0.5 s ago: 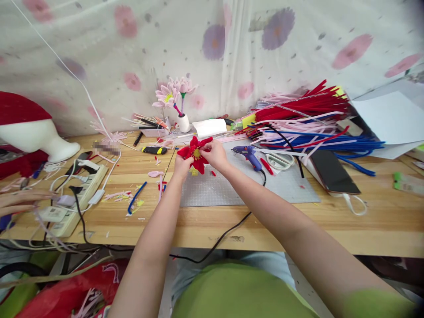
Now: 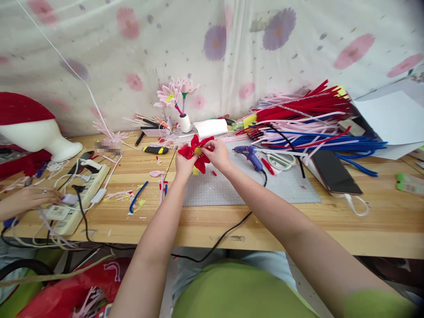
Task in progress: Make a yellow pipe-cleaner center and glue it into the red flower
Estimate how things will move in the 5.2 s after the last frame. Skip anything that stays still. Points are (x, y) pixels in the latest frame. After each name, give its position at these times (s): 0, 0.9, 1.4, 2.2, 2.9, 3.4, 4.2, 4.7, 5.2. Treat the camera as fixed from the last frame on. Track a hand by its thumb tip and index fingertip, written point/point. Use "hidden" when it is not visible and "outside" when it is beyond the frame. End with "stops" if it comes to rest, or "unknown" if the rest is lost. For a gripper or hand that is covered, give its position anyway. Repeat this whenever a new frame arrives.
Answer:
left hand: (200, 153)/(189, 144) (195, 150)/(182, 144) (192, 150)/(181, 146) (193, 149)/(183, 147) (202, 150)/(195, 144) (201, 149)/(193, 145) (197, 154)/(188, 134) (198, 155)/(188, 137) (198, 154)/(185, 139)
right hand: (203, 148)/(204, 149) (212, 157)/(216, 156) (204, 157)/(211, 155) (216, 146)/(216, 152) (199, 149)/(209, 140) (199, 151)/(208, 141) (201, 153)/(206, 135) stops

